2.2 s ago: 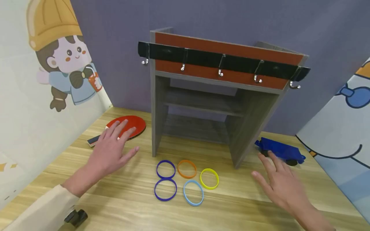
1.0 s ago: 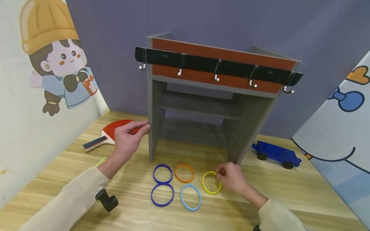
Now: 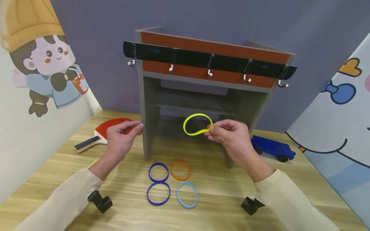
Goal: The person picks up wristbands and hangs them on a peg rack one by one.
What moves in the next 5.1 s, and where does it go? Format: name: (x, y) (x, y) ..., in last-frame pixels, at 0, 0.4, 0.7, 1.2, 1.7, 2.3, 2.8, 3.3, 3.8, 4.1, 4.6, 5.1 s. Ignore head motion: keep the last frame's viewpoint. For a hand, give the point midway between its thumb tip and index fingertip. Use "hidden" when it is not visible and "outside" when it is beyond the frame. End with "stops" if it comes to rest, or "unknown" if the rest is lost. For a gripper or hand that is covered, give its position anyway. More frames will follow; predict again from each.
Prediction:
yellow wristband: (198, 124) (182, 106) (161, 93) (137, 76) (138, 73) (141, 77) (134, 79) stops
right hand: (212, 128) (198, 111) (178, 98) (156, 84) (155, 82) (155, 85) (166, 100) (197, 149) (202, 183) (201, 191) (199, 194) (196, 194)

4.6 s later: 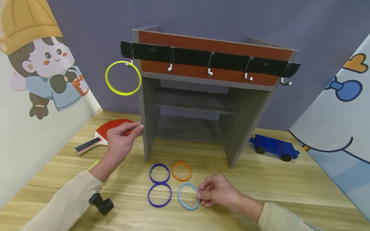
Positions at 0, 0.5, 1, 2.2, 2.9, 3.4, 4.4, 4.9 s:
light blue wristband: (189, 196) (189, 196) (194, 197) (216, 188) (219, 147) (212, 127) (176, 84) (174, 78)
right hand: (199, 197) (197, 197) (203, 197) (229, 185) (238, 151) (230, 134) (195, 93) (190, 88)

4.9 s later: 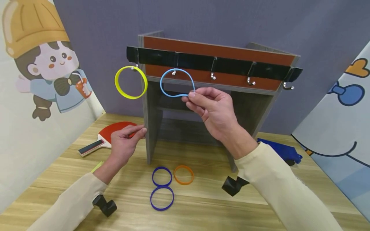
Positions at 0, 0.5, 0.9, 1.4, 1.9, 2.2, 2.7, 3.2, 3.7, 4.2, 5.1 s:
light blue wristband: (177, 82) (174, 87) stops
right hand: (193, 92) (189, 95) (188, 99) (186, 122) (183, 160) (186, 174) (192, 182) (193, 177) (193, 176) (192, 176) (198, 176)

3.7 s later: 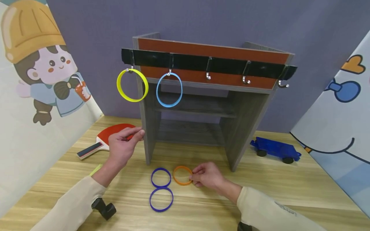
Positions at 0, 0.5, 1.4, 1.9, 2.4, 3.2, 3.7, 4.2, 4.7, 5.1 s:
orange wristband: (183, 175) (183, 176) (186, 176) (189, 170) (195, 150) (207, 114) (211, 88) (208, 88) (206, 91) (203, 92)
right hand: (192, 178) (192, 178) (197, 178) (201, 172) (210, 155) (225, 120) (229, 97) (225, 96) (220, 97) (221, 103)

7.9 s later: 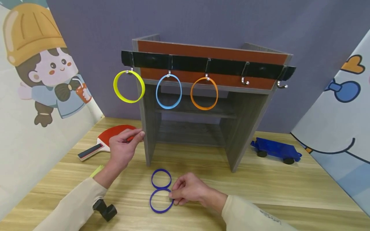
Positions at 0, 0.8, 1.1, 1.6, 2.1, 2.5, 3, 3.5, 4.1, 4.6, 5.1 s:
dark blue wristband: (162, 200) (165, 209) (172, 214) (182, 195) (202, 159) (220, 130) (236, 102) (243, 91) (238, 95) stops
right hand: (172, 197) (176, 203) (181, 206) (195, 191) (217, 161) (235, 134) (249, 111) (255, 101) (248, 103) (245, 115) (214, 151)

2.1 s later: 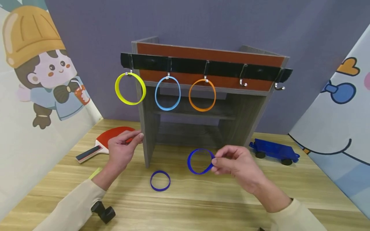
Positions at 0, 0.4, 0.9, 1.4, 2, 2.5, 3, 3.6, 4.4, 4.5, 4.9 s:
dark blue wristband: (201, 161) (219, 131) (235, 103) (242, 93) (237, 97) stops
right hand: (216, 163) (235, 135) (248, 112) (254, 102) (247, 105) (244, 116) (213, 152) (184, 182) (170, 181) stops

